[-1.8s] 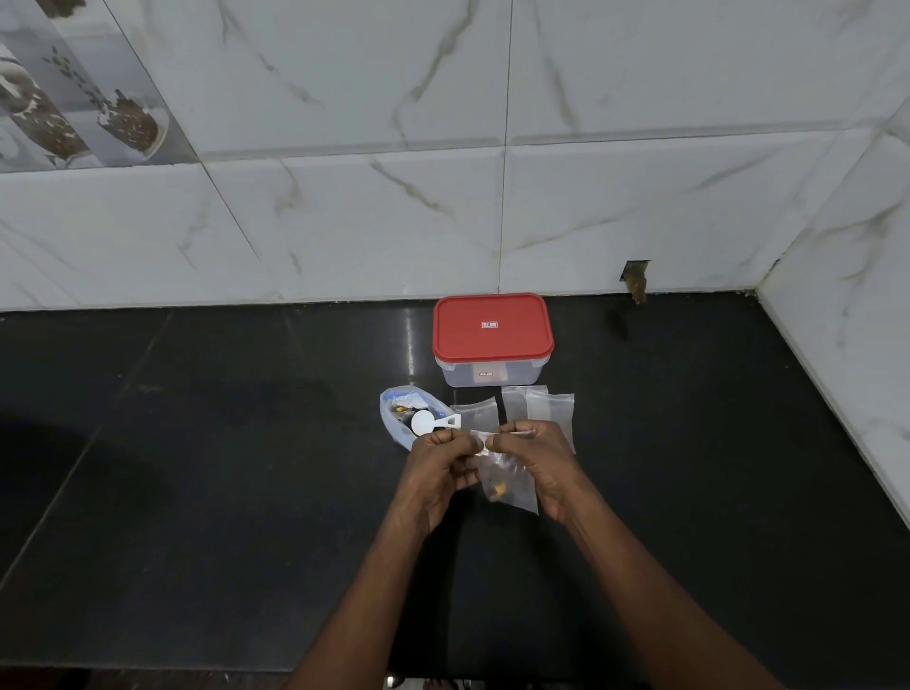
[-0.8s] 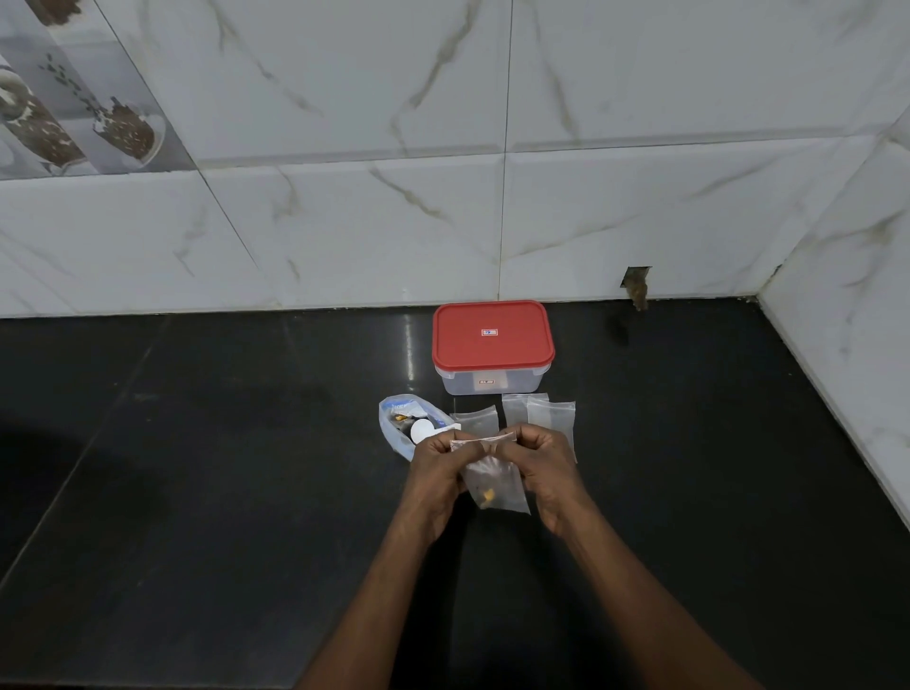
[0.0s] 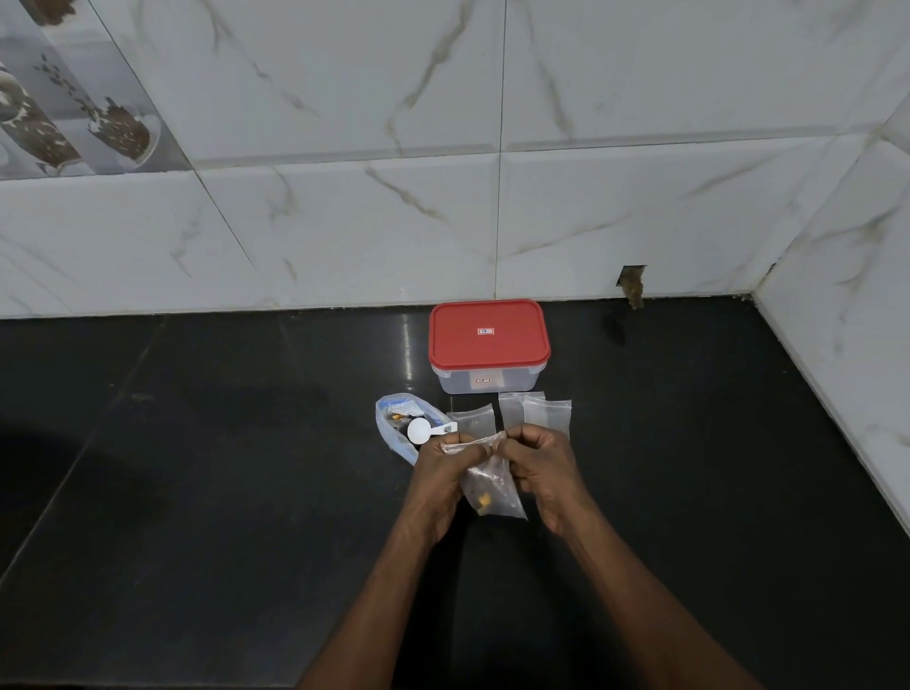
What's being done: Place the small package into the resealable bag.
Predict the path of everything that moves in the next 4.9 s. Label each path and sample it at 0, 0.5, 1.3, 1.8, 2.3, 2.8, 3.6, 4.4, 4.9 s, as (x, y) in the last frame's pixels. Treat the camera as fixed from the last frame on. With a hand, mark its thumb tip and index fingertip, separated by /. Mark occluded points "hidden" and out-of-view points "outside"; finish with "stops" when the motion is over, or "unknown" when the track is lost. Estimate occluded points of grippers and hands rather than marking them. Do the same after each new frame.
clear zip bag with orange pieces: (491, 479) (481, 490) (520, 444) (470, 424) (476, 416) (465, 409) stops
clear zip bag: (549, 418) (549, 418) (549, 418) (549, 418) (549, 418) (544, 429) (450, 494) (422, 485) (386, 465)
left hand: (490, 453)/(487, 451) (479, 461)/(477, 461) (442, 427)/(443, 420) (403, 465)/(384, 454) (409, 472)/(394, 450) (422, 478)/(416, 459) (455, 462)/(454, 444) (433, 448)/(430, 421) (448, 483)/(420, 433)
right hand: (497, 446)/(490, 446) (490, 457)/(490, 458) (528, 456)/(523, 460) (479, 427)/(489, 426) (473, 473)/(473, 442) (558, 431)/(578, 416) (478, 468)/(475, 446) (466, 441)/(453, 436) (440, 436)/(432, 439)

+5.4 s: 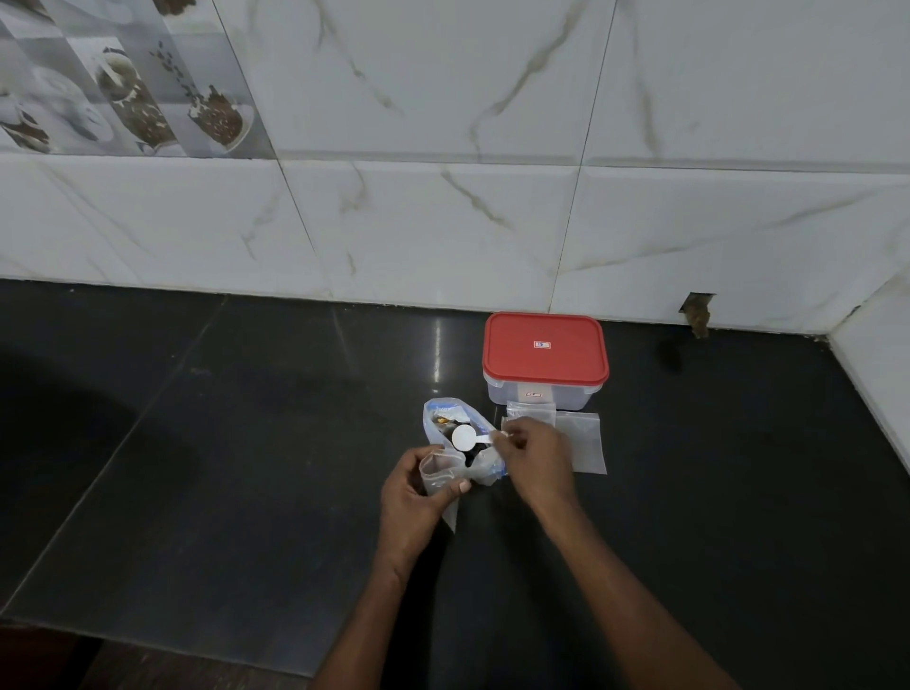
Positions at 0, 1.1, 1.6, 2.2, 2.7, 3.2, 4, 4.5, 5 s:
clear zip bag: (444, 481) (449, 490) (462, 486) (454, 471) (451, 467) (449, 481) (454, 468) (450, 471) (454, 459)
white plastic scoop: (469, 438) (469, 441) (482, 437) (459, 439) (468, 421) (468, 421) (481, 429) (483, 438) (470, 418)
left hand: (465, 487)/(447, 455) (449, 459)/(453, 462) (475, 465)/(463, 459) (474, 455)/(453, 447) (472, 455)/(450, 446) (465, 472)/(458, 456) (462, 451)/(467, 440) (461, 456)/(463, 448) (473, 454)/(457, 440)
right hand: (494, 435)/(499, 434) (500, 463)/(491, 458) (509, 438)/(501, 434) (486, 474)/(477, 456) (505, 445)/(497, 430) (487, 464)/(481, 445) (496, 451)/(495, 444) (508, 442)/(501, 445) (503, 430)/(493, 423)

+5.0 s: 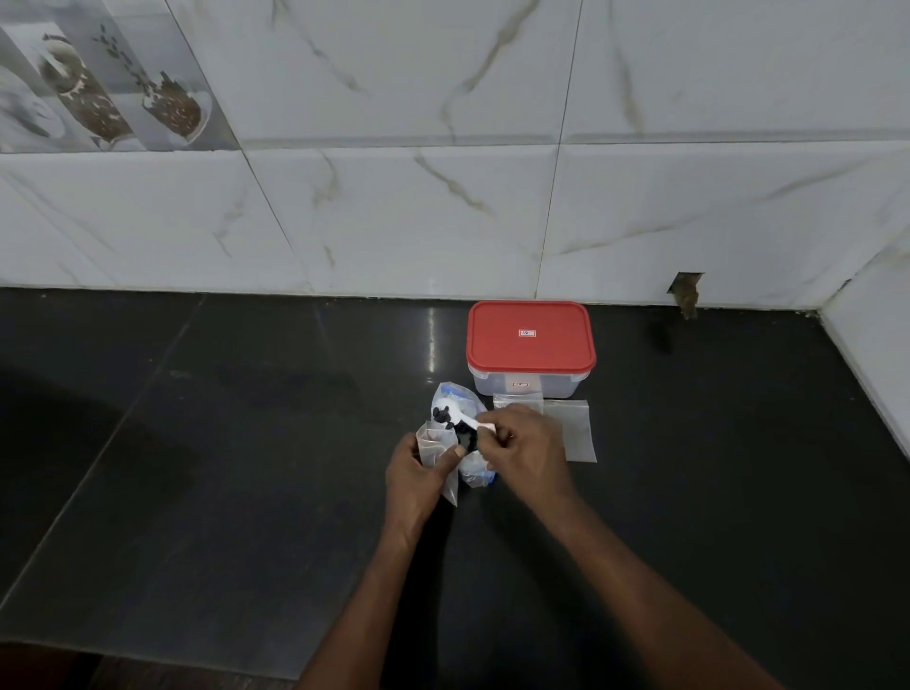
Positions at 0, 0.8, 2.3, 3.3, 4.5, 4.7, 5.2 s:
clear zip bag: (439, 455) (432, 471) (441, 465) (438, 473) (509, 468) (524, 469) (538, 463)
white plastic scoop: (452, 414) (474, 422) (441, 438) (468, 490) stops
blue-white pouch of small packages: (464, 432) (464, 432) (464, 432) (464, 432) (464, 432) (466, 442) (443, 436)
left hand: (459, 449)/(442, 436) (448, 457)/(446, 449) (459, 452)/(452, 451) (463, 461)/(451, 456) (441, 441)/(440, 457) (455, 417)/(436, 445) (415, 435)/(418, 432)
right hand: (486, 425)/(476, 418) (497, 446)/(490, 440) (475, 464)/(468, 447) (494, 452)/(503, 434) (534, 461)/(527, 461) (546, 464)/(537, 461) (559, 457)/(550, 454)

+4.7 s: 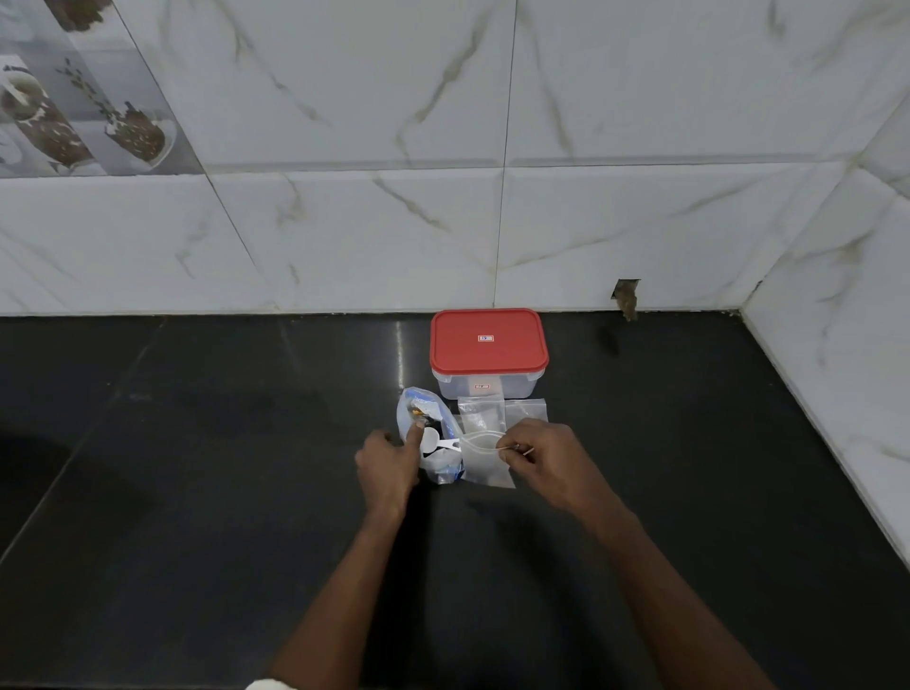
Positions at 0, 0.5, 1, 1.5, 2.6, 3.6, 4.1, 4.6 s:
clear zip bag: (486, 460) (499, 453) (506, 446) (494, 445) (498, 470) (497, 468) (491, 470) (489, 473)
blue-white pouch of small packages: (429, 432) (409, 433) (405, 429) stops
left hand: (421, 417)/(404, 447) (383, 439)/(387, 436) (384, 415)/(375, 416) (494, 442)/(492, 420) (480, 443)/(476, 420) (479, 445)/(484, 443) (478, 451)/(485, 460) (491, 449)/(496, 443)
right hand: (505, 453)/(497, 451) (518, 446)/(510, 444) (522, 436)/(506, 430) (505, 430)/(512, 391) (494, 441)/(491, 446) (500, 442)/(496, 442) (487, 446)/(483, 450) (497, 443)/(495, 448)

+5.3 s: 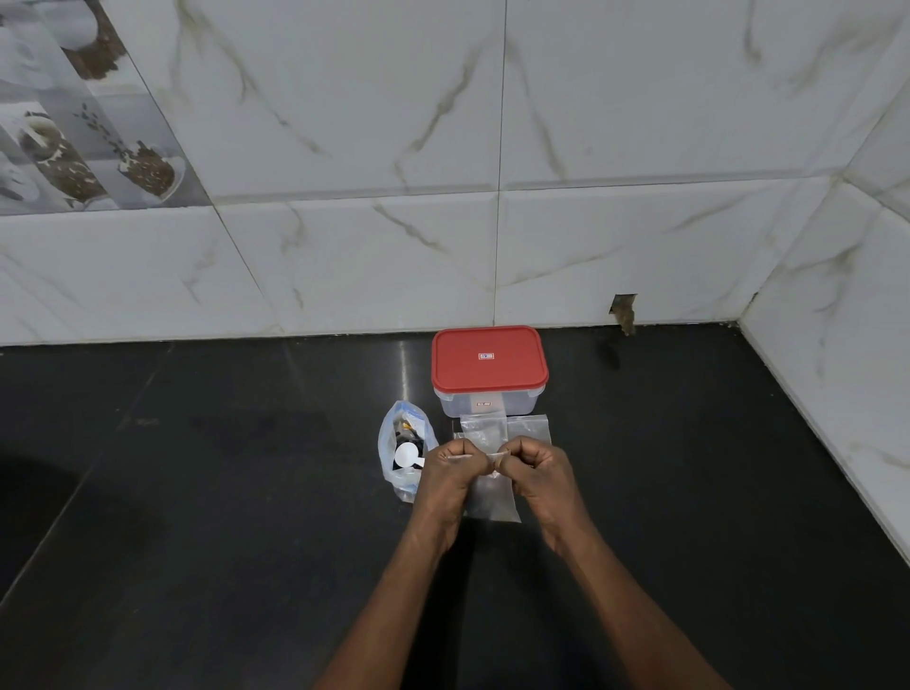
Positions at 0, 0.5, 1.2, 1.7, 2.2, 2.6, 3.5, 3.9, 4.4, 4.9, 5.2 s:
clear zip bag: (492, 489) (497, 493) (493, 484) (490, 490) (541, 436) (519, 436) (471, 421) stops
clear zip bag: (529, 428) (529, 428) (529, 428) (529, 428) hidden hidden (526, 427) (531, 439) (492, 445) (476, 461) (482, 470)
left hand: (493, 466)/(494, 470) (487, 473)/(492, 474) (482, 463)/(484, 462) (474, 462)/(474, 468) (476, 500)/(488, 463) (463, 503)/(474, 479) (477, 496)/(482, 467) (477, 497)/(487, 464) (480, 432)/(483, 440) (463, 450)/(461, 447) (470, 460)/(475, 446)
right hand: (498, 461)/(492, 466) (499, 465)/(495, 472) (516, 457)/(513, 467) (503, 469)/(497, 470) (554, 458)/(548, 462) (535, 455)/(528, 462) (525, 445)/(523, 451) (540, 455)/(554, 450) (510, 461)/(506, 461) (486, 449)/(479, 442) (488, 451)/(484, 451)

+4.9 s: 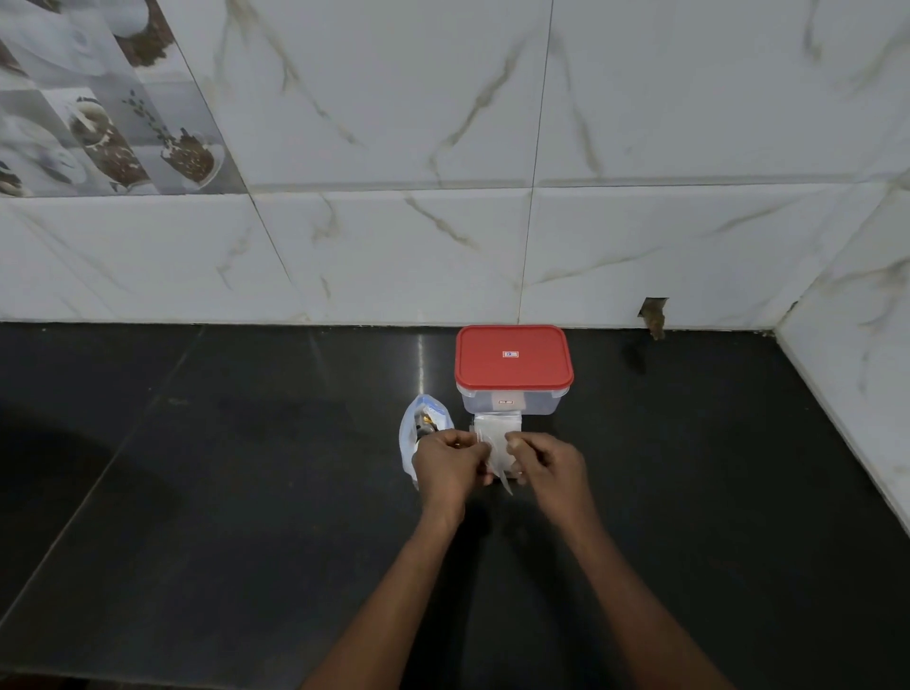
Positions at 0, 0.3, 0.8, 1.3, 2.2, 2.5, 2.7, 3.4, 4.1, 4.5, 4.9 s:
clear zip bag: (499, 460) (504, 468) (515, 462) (498, 451) (454, 473) (397, 459) (390, 465) (395, 465) (397, 473) (408, 472) (410, 471)
white plastic scoop: (430, 448) (430, 448) (430, 448) (430, 448) (430, 448) (430, 448) (430, 448) (434, 407) (429, 434) (438, 454) (446, 437)
left hand: (484, 448)/(483, 444) (490, 458)/(496, 444) (515, 440)/(505, 416) (511, 489)/(499, 428) (478, 477)/(457, 440) (424, 459)/(404, 427) (412, 474)/(390, 441) (415, 474)/(396, 447) (416, 472)/(395, 452) (420, 467)/(403, 452) (430, 474)/(408, 452)
right hand: (508, 448)/(501, 441) (509, 450)/(505, 450) (536, 438)/(525, 435) (515, 433)/(512, 431) (467, 460)/(461, 456) (434, 444)/(421, 440) (451, 445)/(437, 435) (453, 441)/(460, 441) (460, 461)/(455, 452) (458, 450)/(457, 451) (476, 440)/(469, 447)

